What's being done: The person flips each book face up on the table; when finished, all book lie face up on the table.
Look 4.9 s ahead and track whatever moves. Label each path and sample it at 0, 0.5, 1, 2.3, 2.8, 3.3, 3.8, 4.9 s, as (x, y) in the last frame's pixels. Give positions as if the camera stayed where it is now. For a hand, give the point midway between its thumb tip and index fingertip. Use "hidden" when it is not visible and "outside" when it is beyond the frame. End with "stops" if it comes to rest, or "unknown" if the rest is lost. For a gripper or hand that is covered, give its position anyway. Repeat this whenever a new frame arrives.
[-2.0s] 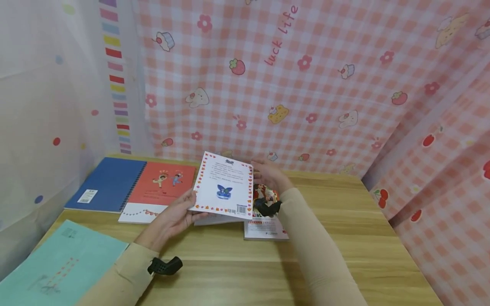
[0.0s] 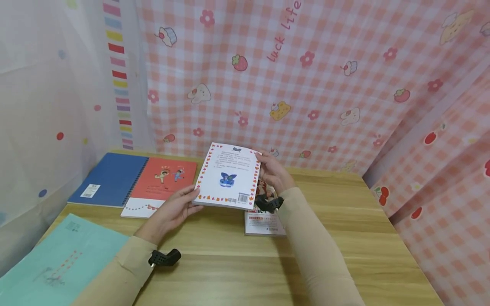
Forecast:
right hand: (253, 151) (254, 153) (258, 150) (263, 147) (262, 150) (262, 149) (262, 148) (258, 150)

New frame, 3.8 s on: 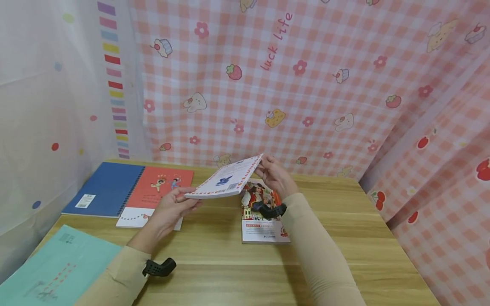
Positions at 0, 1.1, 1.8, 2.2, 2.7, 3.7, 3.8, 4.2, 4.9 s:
white book with blue butterfly and red leaf border: (227, 178) (220, 175) (219, 176) (217, 177) (216, 180) (216, 184) (216, 185) (214, 187) (214, 190)
left hand: (199, 193) (196, 192) (195, 191) (193, 190) (192, 186) (193, 183) (194, 183) (191, 179) (193, 178)
right hand: (258, 155) (255, 156) (253, 156) (250, 155) (249, 156) (248, 158) (248, 158) (246, 159) (244, 158)

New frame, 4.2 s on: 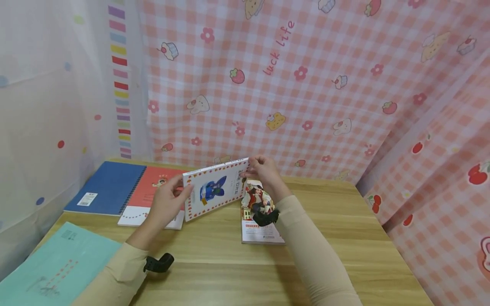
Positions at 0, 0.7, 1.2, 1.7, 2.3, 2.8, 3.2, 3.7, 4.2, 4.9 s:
white book with blue butterfly and red leaf border: (216, 187) (216, 190) (213, 186) (209, 175) (209, 170) (217, 178) (224, 184) (223, 183) (221, 179) (220, 183)
left hand: (193, 179) (195, 177) (187, 172) (176, 166) (174, 167) (184, 180) (193, 191) stops
right hand: (247, 160) (245, 159) (247, 154) (248, 160) (245, 161) (251, 160) (256, 160) (249, 162) (248, 167) (246, 171)

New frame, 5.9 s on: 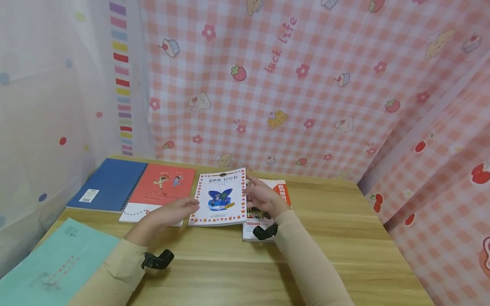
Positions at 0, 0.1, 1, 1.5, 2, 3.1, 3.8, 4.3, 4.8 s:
red and white book with cartoon children: (158, 191) (158, 191) (158, 191) (158, 191) (157, 191) (156, 190) (159, 186) (160, 178) (160, 173)
left hand: (201, 203) (200, 201) (144, 198) (143, 211) (140, 212) (137, 206) (136, 192) (140, 181) (142, 175)
right hand: (242, 181) (241, 182) (237, 184) (237, 183) (237, 184) (234, 184) (233, 185) (231, 185) (223, 180)

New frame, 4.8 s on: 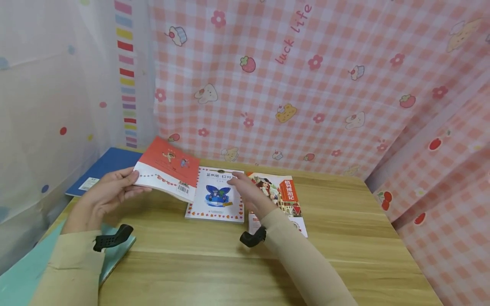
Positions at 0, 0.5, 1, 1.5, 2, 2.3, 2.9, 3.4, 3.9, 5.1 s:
red and white book with cartoon children: (167, 169) (173, 171) (177, 177) (181, 179) (180, 181) (182, 179) (185, 177) (185, 173) (187, 172) (189, 175)
left hand: (147, 169) (147, 170) (148, 172) (148, 174) (146, 175) (145, 172) (147, 170) (146, 169) (149, 170) (153, 178)
right hand: (229, 175) (211, 173) (217, 172) (220, 168) (222, 168) (224, 168) (227, 165) stops

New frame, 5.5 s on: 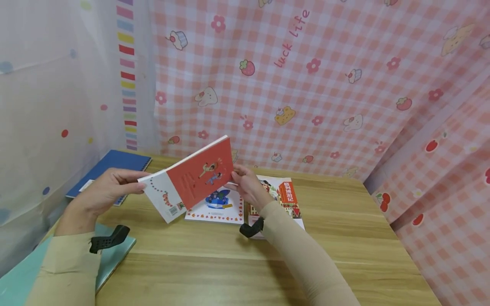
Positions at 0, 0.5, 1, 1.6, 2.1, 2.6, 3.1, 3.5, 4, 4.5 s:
red and white book with cartoon children: (191, 178) (193, 175) (195, 175) (197, 167) (197, 164) (207, 172) (205, 170) (206, 171) (209, 173) (209, 174)
left hand: (154, 181) (154, 176) (158, 177) (172, 191) (176, 192) (178, 194) (177, 194) (177, 193) (178, 194) (175, 196)
right hand: (229, 167) (232, 166) (235, 168) (237, 166) (236, 163) (241, 159) stops

